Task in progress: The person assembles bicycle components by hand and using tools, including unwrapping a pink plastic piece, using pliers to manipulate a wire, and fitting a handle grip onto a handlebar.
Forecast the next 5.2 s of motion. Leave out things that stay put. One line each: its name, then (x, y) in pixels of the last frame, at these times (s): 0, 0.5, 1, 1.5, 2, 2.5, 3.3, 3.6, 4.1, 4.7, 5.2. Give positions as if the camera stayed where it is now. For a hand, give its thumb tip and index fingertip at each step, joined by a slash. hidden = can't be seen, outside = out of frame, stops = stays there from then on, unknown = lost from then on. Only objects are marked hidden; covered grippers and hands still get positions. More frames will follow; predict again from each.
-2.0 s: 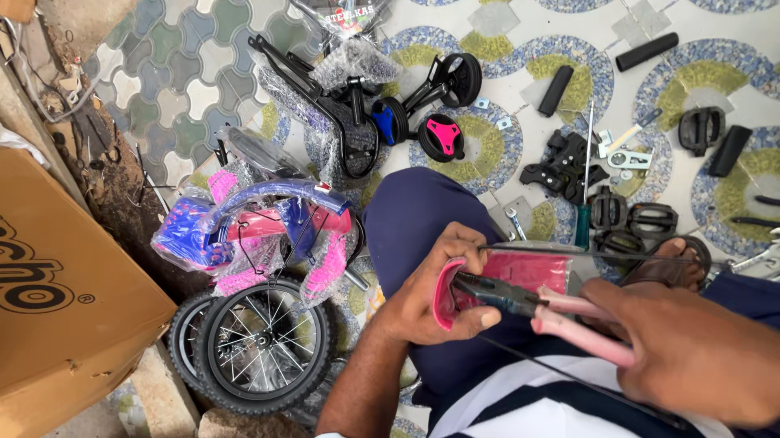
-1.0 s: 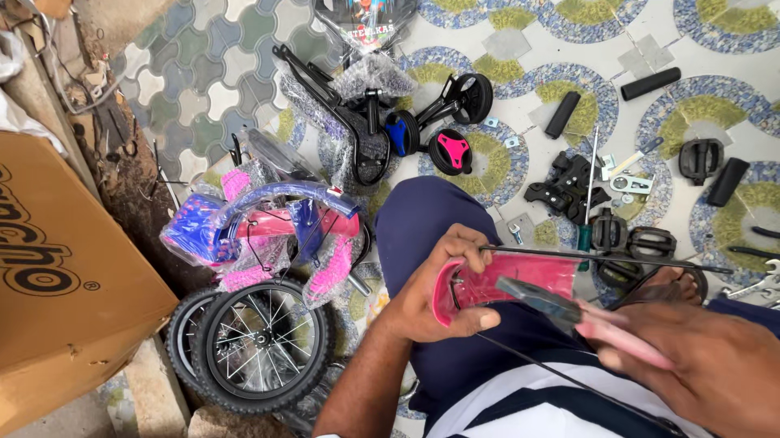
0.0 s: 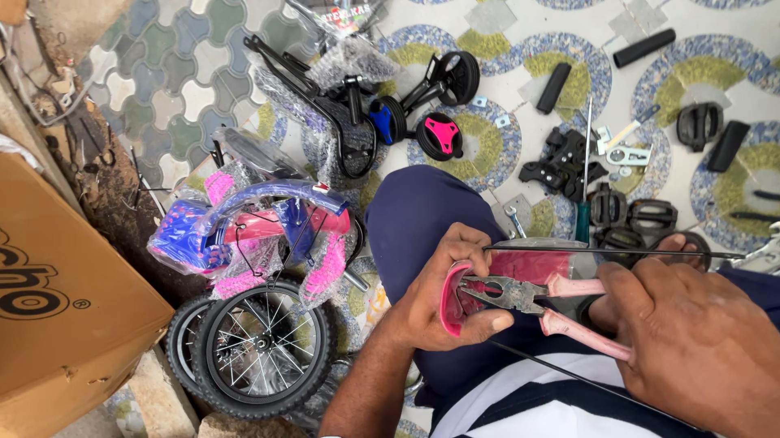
pink mudguard with wire stay and plastic wrap: (506, 268) (500, 267) (504, 158) (674, 64) (578, 107) (585, 96) (511, 67) (556, 93) (562, 100) (608, 112) (632, 138)
pink-handled pliers: (544, 303) (554, 319) (567, 225) (564, 245) stops
green-handled screwdriver: (583, 202) (583, 202) (583, 202) (583, 202) (583, 202) (583, 202) (583, 202) (571, 194) (577, 183) outside outside
left hand: (509, 323)/(485, 261) (514, 336)/(494, 277) (390, 150)/(419, 145) (537, 138)/(580, 173) outside (652, 114)/(646, 53) (531, 72)/(522, 38) (569, 114)/(568, 80) (561, 127)/(573, 98) (604, 141)/(627, 100) (614, 181)/(620, 143)
right hand: (613, 325)/(609, 270) (617, 354)/(600, 300) (574, 251)/(574, 239) (632, 136)/(641, 85) (575, 193)/(658, 109) (576, 176)/(663, 115) (608, 168)/(639, 144) (566, 226)/(578, 218) (582, 204)/(600, 189) outside unknown

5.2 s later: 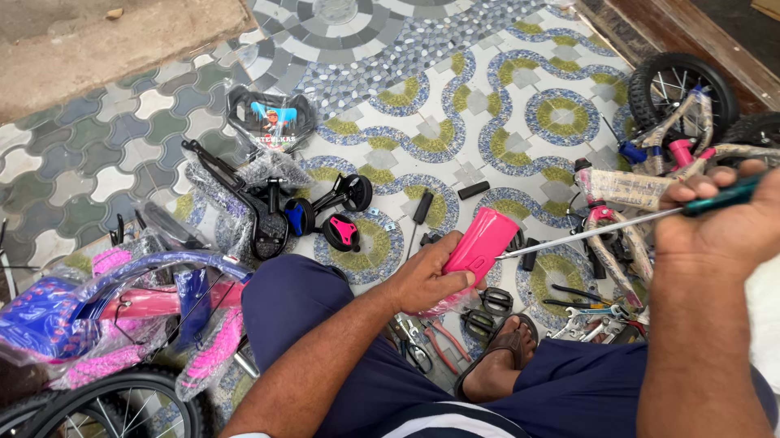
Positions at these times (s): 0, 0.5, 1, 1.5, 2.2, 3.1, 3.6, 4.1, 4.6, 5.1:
pink mudguard with wire stay and plastic wrap: (475, 253) (491, 265) (492, 268) (461, 233) (435, 234) (441, 230) (455, 239) (459, 244) (458, 244) (456, 251)
pink-handled pliers: (439, 335) (439, 335) (439, 335) (439, 335) (438, 352) (508, 272) (506, 259) stops
green-handled screwdriver: (682, 209) (667, 211) (663, 205) (644, 230) (482, 315) stops
left hand: (471, 278)/(470, 257) (487, 297)/(477, 270) (489, 297)/(479, 277) (464, 267)/(440, 225) (450, 245)/(443, 214) (458, 239)/(453, 207) (471, 263)/(463, 228) (474, 267)/(463, 231) (477, 269)/(463, 222) (476, 270)/(463, 224)
right hand: outside/(753, 172) (744, 166)/(721, 175) (746, 163)/(714, 171) (549, 209)/(544, 217) (440, 346)/(443, 333) (495, 292)/(497, 290) (510, 286)/(516, 257) (536, 279)/(530, 255) (520, 276)/(550, 242) (523, 276)/(536, 245)

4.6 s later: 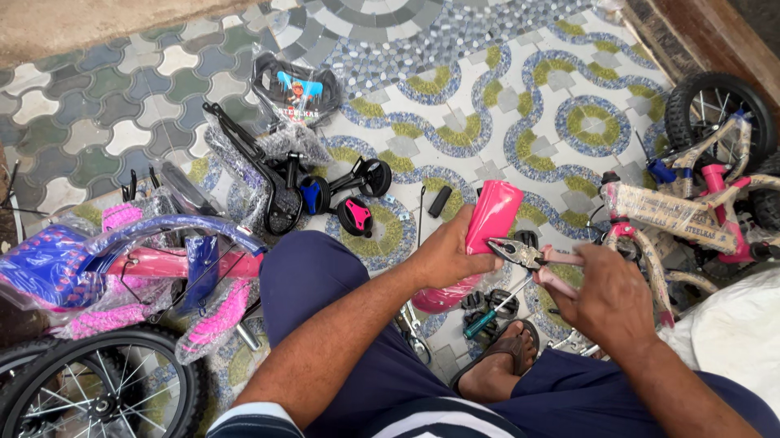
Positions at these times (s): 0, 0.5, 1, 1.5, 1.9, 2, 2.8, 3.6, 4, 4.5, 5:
pink mudguard with wire stay and plastic wrap: (481, 240) (478, 247) (470, 249) (457, 240) (456, 237) (457, 237) (455, 261) (458, 269) (444, 249) (448, 238) (468, 240)
pink-handled pliers: (540, 263) (543, 262) (548, 263) (541, 294) (522, 276) (519, 272) (558, 261) (574, 271) (482, 292) (479, 319) (479, 319)
left hand: (498, 267)/(488, 218) (496, 268)/(487, 220) (490, 266)/(489, 217) (447, 202)/(478, 209) (437, 198)/(471, 208) (440, 199)/(472, 209) (456, 199)/(491, 230) (468, 215)/(491, 248) (442, 196)/(466, 218) (434, 188)/(472, 205) (459, 235)/(456, 206)
right hand: (543, 279)/(579, 249) (544, 279)/(562, 250) (542, 280)/(562, 245) (518, 314)/(507, 296) (486, 309)/(495, 273) (485, 307)/(492, 270) (526, 291)/(530, 258) (538, 283)/(553, 259) (459, 302)/(467, 309) (474, 280)/(467, 270) (461, 293)/(460, 273)

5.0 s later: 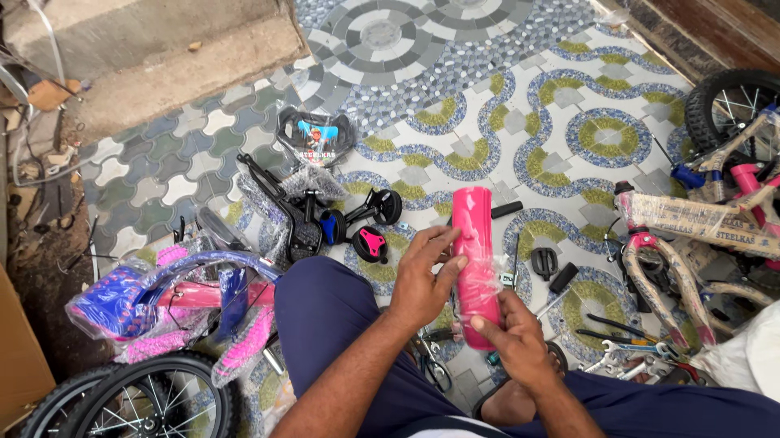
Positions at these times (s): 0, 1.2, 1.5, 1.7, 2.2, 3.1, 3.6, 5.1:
pink mudguard with wire stay and plastic wrap: (475, 265) (452, 276) (457, 280) (463, 288) (451, 296) (498, 323) (506, 336) (467, 335)
left hand: (461, 259)/(457, 232) (428, 247)/(421, 246) (423, 230)/(416, 234) (435, 266)/(425, 258) (429, 246)/(421, 252) (465, 287)/(464, 267) (457, 303)/(444, 288) (458, 286)/(436, 270)
right hand: (475, 319)/(475, 299) (461, 333)/(469, 318) (472, 341)/(481, 325) (476, 344)/(495, 336) (484, 351)/(494, 344) (523, 369)/(511, 354) (549, 363)/(522, 354) (489, 384)/(496, 380)

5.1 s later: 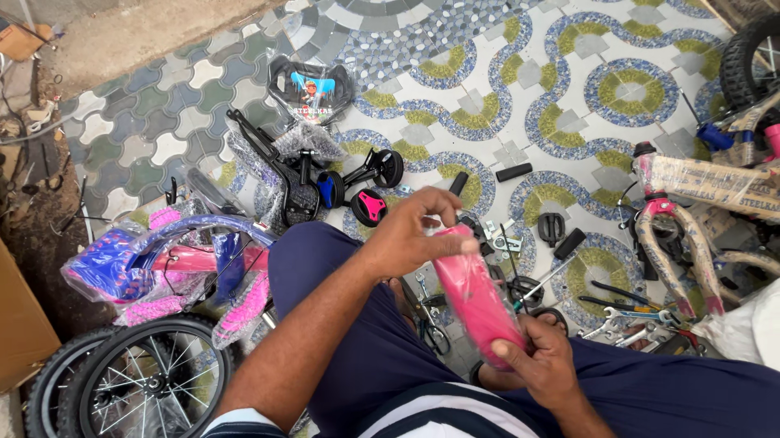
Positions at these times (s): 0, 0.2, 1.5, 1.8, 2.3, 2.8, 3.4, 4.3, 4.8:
pink mudguard with wire stay and plastic wrap: (478, 296) (481, 293) (477, 314) (486, 331) (495, 341) (488, 340) (480, 314) (255, 156) (259, 207)
left hand: (470, 246)/(446, 228) (470, 256)/(447, 234) (495, 276)/(482, 270) (516, 280)/(505, 281) (524, 293)/(502, 294) (525, 288)/(511, 286) (497, 239)/(476, 245) (199, 172)/(191, 159) (212, 252)/(188, 242)
right hand: (497, 343)/(505, 339) (496, 343)/(511, 341) (500, 326)/(531, 262) (484, 332)/(516, 242) (485, 332)/(519, 258) (488, 335)/(519, 259) (480, 315)/(483, 284) (534, 297)/(542, 283) (499, 328)/(500, 298)

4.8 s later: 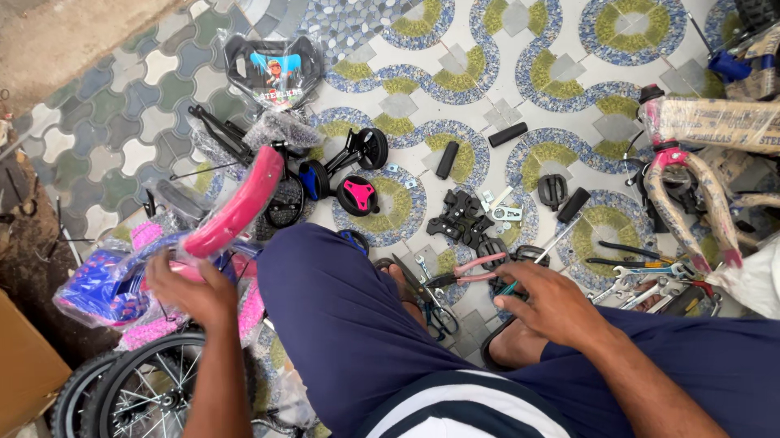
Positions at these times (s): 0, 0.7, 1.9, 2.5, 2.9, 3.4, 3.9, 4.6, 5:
pink mudguard with wire stay and plastic wrap: (240, 204) (305, 250) stops
white plastic bag with yellow print: (288, 387) hidden (311, 340) (312, 357) (297, 371) (297, 371) (289, 360) (320, 393) (320, 393)
black bicycle handlebar: hidden hidden (231, 429) (231, 429) (231, 429) (231, 429) (231, 429) outside (270, 415)
left hand: (197, 264)/(168, 259) (391, 313)/(381, 300) (372, 340)/(363, 329) (337, 343)/(305, 330) (258, 296)/(235, 298) (249, 307)/(219, 306) (332, 375)/(302, 373) (336, 429)/(316, 413) (306, 429)/(287, 424)
right hand: (500, 302)/(499, 270) (511, 298)/(506, 262) (518, 273)/(520, 249) (509, 271)/(513, 250) (468, 278)/(473, 246) (462, 286)/(474, 257) (458, 278)/(466, 242) (527, 307)/(531, 289) (514, 309)/(514, 280)

